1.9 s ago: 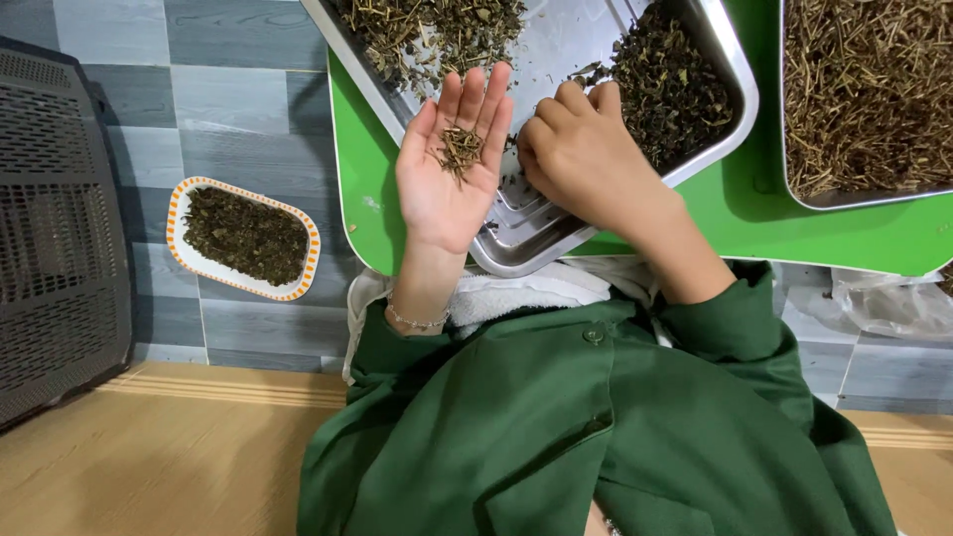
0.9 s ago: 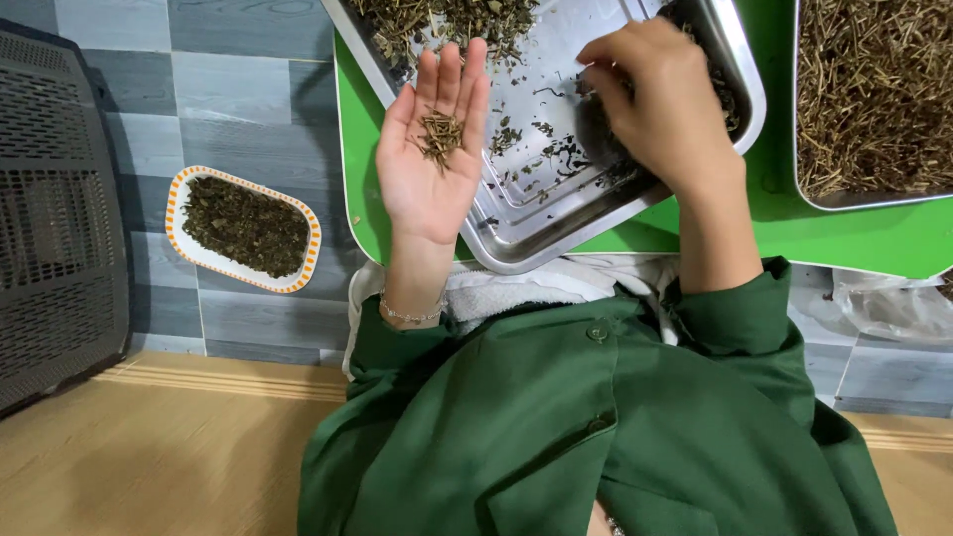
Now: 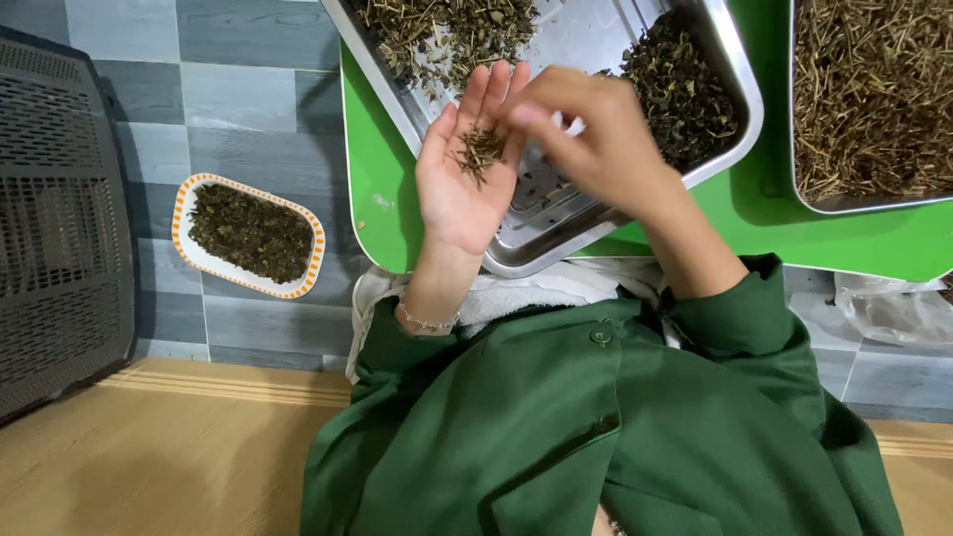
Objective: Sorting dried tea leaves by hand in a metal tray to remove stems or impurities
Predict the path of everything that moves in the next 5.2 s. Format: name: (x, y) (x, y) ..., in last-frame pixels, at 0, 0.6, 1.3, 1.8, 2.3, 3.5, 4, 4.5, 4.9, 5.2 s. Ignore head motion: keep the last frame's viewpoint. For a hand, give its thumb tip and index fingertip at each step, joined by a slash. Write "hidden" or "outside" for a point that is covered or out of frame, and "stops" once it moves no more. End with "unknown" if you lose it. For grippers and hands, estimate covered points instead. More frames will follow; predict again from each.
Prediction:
small bunch of tea stems: (479, 150) (435, 146) (439, 145) (452, 146) (436, 164) (424, 155) (423, 158) (425, 156) (387, 149) (396, 149)
left hand: (455, 105)/(485, 71) (399, 109)/(407, 73) (403, 108)/(414, 75) (424, 104)/(447, 63) (403, 125)/(425, 84) (400, 124)/(410, 89) (402, 126)/(407, 92) (393, 114)/(406, 87) (342, 115)/(359, 76) (354, 114)/(372, 74)
right hand: (514, 108)/(508, 112) (546, 130)/(522, 125) (539, 140)/(552, 127) (528, 125)/(530, 113) (534, 252)/(539, 246) unknown

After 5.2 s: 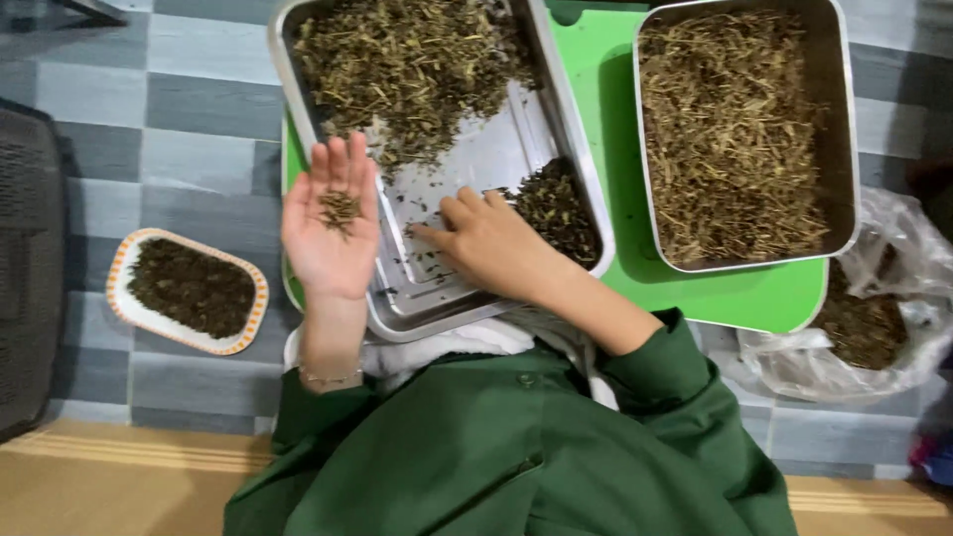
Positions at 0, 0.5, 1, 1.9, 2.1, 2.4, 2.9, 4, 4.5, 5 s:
small bunch of tea stems: (338, 210) (346, 212) (347, 213) (399, 235) (379, 224) (349, 216) (359, 218) (360, 219) (360, 219) (381, 232)
left hand: (302, 179)/(320, 148) (311, 180)/(329, 151) (315, 178)/(336, 151) (379, 194)/(409, 168) (356, 190)/(380, 159) (316, 184)/(330, 154) (327, 185)/(345, 157) (330, 183)/(348, 159) (330, 181)/(349, 159) (372, 189)/(396, 169)
right hand: (442, 252)/(428, 236) (447, 241)/(442, 227) (427, 226)/(429, 232) (428, 203)/(424, 197) (435, 198)/(437, 190) (425, 234)/(418, 231) (416, 228)/(416, 233) (414, 221)/(417, 226) (433, 186)/(433, 188) (368, 226)/(365, 213)

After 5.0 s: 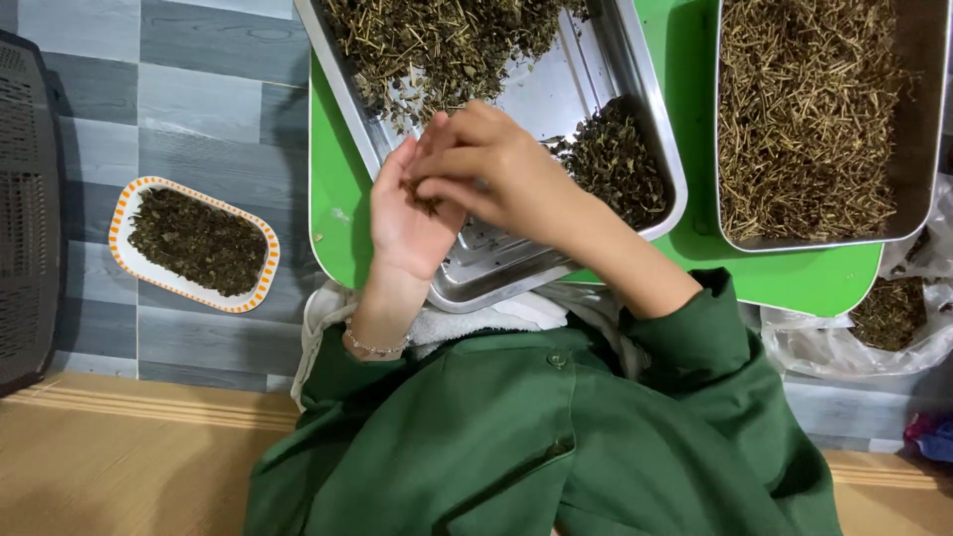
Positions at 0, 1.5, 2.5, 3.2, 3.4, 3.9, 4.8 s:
small bunch of tea stems: (418, 195) (422, 186) (439, 199) (451, 209) (402, 194) (404, 197) (424, 195)
left hand: (410, 146)/(439, 124) (400, 139)/(428, 115) (423, 154)/(454, 129) (430, 167)/(464, 141) (376, 150)/(403, 121) (377, 150)/(404, 126) (403, 150)/(435, 133)
right hand: (421, 191)/(418, 175) (465, 272)/(492, 192) (513, 197)/(508, 211) (502, 188)/(494, 178) (475, 225)/(470, 213) (472, 219)/(479, 216) (498, 195)/(493, 193)

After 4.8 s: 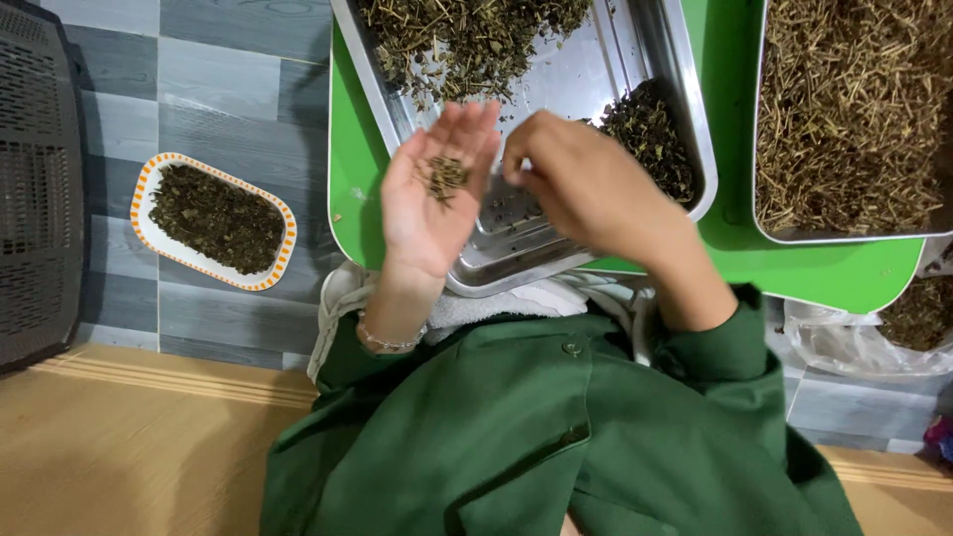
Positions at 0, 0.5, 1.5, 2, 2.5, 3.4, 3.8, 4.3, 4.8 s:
small bunch of tea stems: (444, 177) (464, 182) (458, 180) (457, 178) (460, 179) (459, 179) (459, 178) (459, 178) (466, 181)
left hand: (422, 130)/(457, 112) (445, 129)/(486, 108) (439, 130)/(472, 113) (440, 130)/(472, 114) (441, 132)/(473, 115) (441, 131)/(471, 117) (441, 131)/(471, 117) (441, 131)/(470, 117) (449, 134)/(482, 117)
right hand: (520, 178)/(516, 175) (574, 150)/(574, 140) (578, 155)/(573, 147) (595, 146)/(581, 138) (571, 141)/(576, 138) (594, 123)/(586, 117) (576, 133)/(584, 126) (578, 133)/(580, 132) (599, 112)/(608, 84)

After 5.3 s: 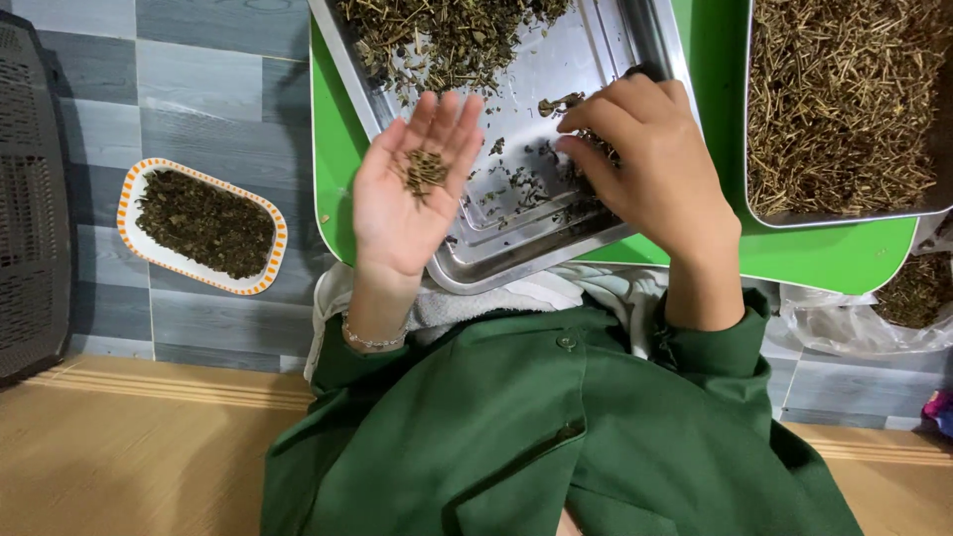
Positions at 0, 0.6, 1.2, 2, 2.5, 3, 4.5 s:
small bunch of tea stems: (423, 171) (418, 171) (433, 174) (401, 172) (417, 178) (413, 173) (412, 168)
pile of dark tea leaves: (599, 149) (599, 149) (599, 149) (599, 149) (654, 150) (667, 153) (660, 158)
left hand: (401, 121)/(430, 99) (395, 122)/(421, 102) (411, 125)/(441, 108) (379, 124)/(400, 99) (393, 127)/(421, 103) (393, 128)/(415, 108) (391, 122)/(411, 97)
right hand: (562, 140)/(569, 131) (526, 193)/(541, 182) (543, 165)/(545, 159) (453, 254)/(473, 152) (474, 212)/(530, 123) (495, 192)/(561, 94) (481, 321)/(506, 267)

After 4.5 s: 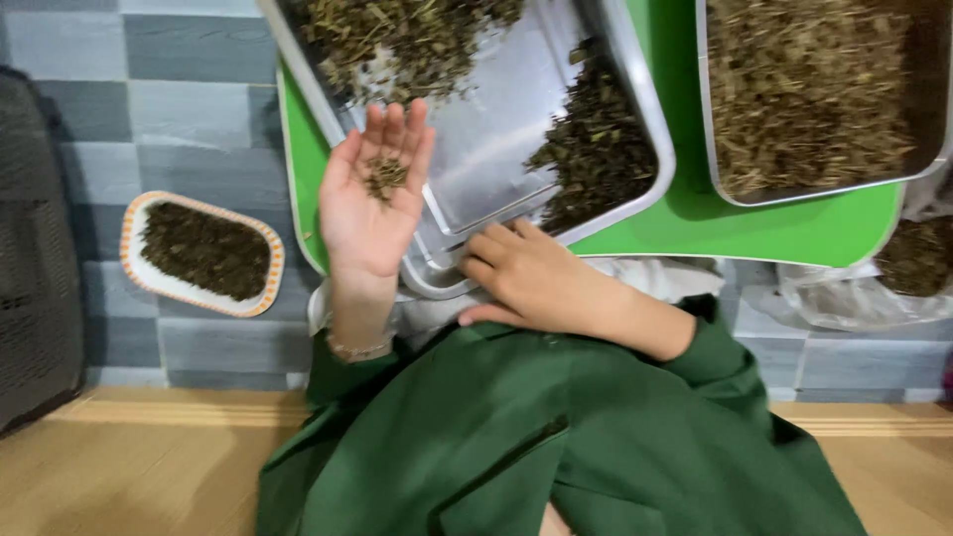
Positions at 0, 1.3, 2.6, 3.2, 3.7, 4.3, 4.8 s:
handful of mixed tea leaves and stems: hidden hidden hidden outside outside (490, 76) (498, 169)
left hand: (360, 135)/(375, 109) outside (241, 145)/(268, 112) (252, 143)/(279, 112) (295, 130)/(313, 106) (323, 129)/(341, 112) (364, 136)/(377, 124)
right hand: (461, 320)/(485, 266) (532, 217)/(545, 177) outside outside outside (436, 148)/(444, 147) (468, 91)/(457, 122)

